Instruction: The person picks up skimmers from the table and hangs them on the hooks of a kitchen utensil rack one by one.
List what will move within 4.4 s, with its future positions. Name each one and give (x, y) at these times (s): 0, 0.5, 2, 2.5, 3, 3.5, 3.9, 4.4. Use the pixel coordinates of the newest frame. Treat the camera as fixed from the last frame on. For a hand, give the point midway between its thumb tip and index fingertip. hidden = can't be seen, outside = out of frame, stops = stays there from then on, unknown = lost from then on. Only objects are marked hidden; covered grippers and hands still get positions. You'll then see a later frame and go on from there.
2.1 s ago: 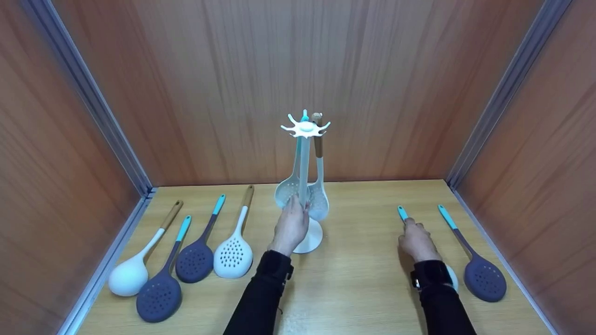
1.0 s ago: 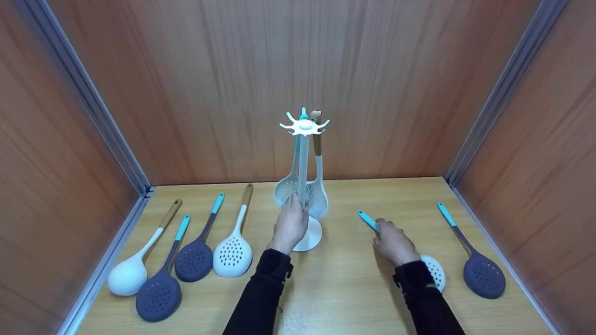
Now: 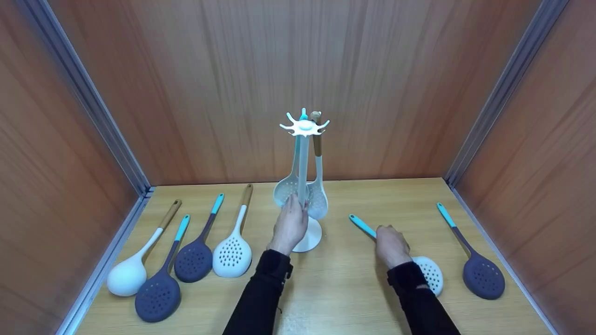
white skimmer with turquoise handle: (395, 250) (393, 241) (384, 202) (380, 190) (381, 179) (381, 173) (379, 167) (378, 160)
right hand: (378, 242) (379, 231) (372, 193) (369, 184) (369, 175) (369, 167) (368, 162) (367, 156)

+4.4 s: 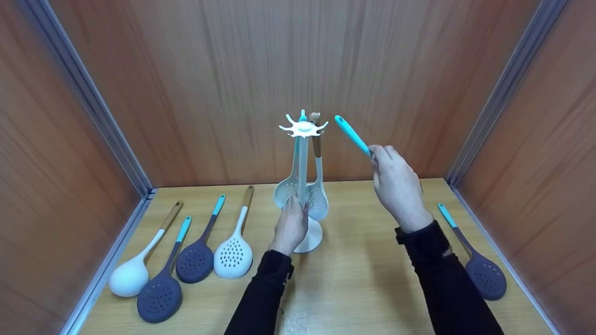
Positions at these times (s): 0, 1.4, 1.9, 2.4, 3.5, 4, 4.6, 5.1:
white skimmer with turquoise handle: (377, 161) (367, 161) (364, 163) (363, 166) (353, 172) (346, 175) (339, 178) (332, 178)
right hand: (366, 156) (357, 156) (354, 157) (352, 159) (344, 166) (339, 169) (331, 172) (327, 175)

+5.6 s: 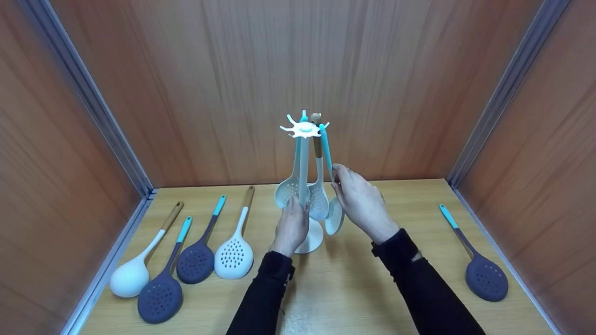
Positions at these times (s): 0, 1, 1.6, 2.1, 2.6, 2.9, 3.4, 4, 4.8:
right hand: (328, 177) (348, 179) (364, 181) (375, 185) (387, 189) (392, 192) (402, 195) (413, 200) (430, 211)

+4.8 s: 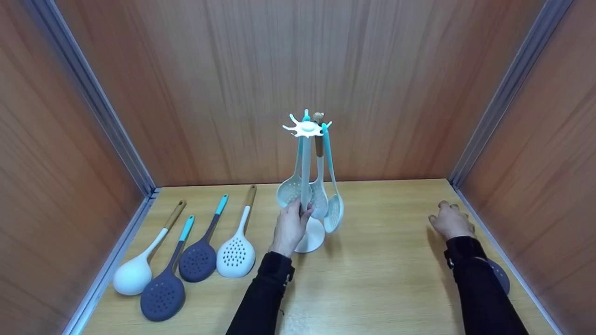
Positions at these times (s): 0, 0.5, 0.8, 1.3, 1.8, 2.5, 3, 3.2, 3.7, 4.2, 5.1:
dark gray skimmer with turquoise handle: (475, 250) (474, 250) (473, 250) (474, 250) (473, 250) (467, 250) (459, 249) (458, 249) (457, 249) (451, 244) (441, 229)
right hand: (432, 211) (438, 218) (439, 220) (440, 220) (444, 227) (437, 230) (432, 227) (433, 226) (433, 226) (428, 224) (417, 211)

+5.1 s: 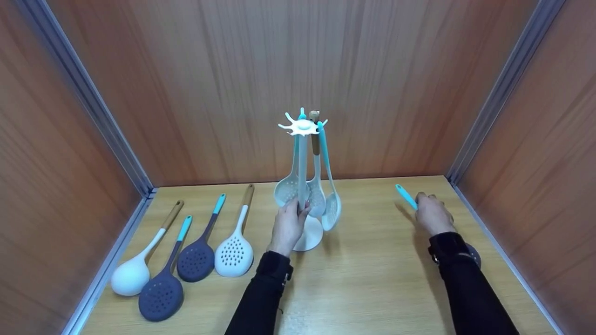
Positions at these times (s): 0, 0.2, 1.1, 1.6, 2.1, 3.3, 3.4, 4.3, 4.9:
dark gray skimmer with turquoise handle: (439, 226) (437, 224) (422, 203) (416, 196) (408, 188) (397, 176) (396, 175) (385, 175) (370, 177)
right hand: (415, 208) (413, 205) (401, 185) (395, 179) (390, 171) (380, 158) (380, 158) (368, 156) (355, 159)

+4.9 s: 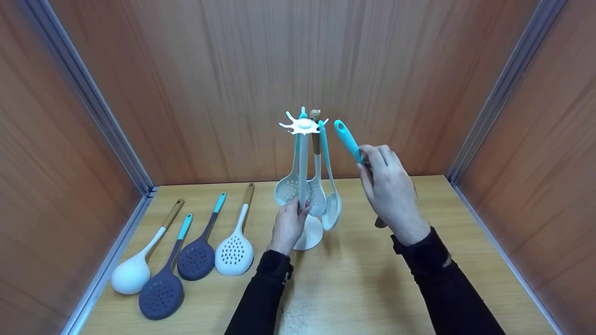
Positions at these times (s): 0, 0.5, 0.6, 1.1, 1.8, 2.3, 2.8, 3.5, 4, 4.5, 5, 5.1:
dark gray skimmer with turquoise handle: (371, 176) (361, 179) (359, 178) (355, 179) (350, 179) (348, 181) (343, 183) (336, 184) (330, 186) (325, 186) stops
right hand: (356, 158) (346, 161) (344, 161) (340, 161) (337, 161) (336, 163) (331, 166) (326, 168) (322, 170) (320, 173) (321, 178) (322, 178)

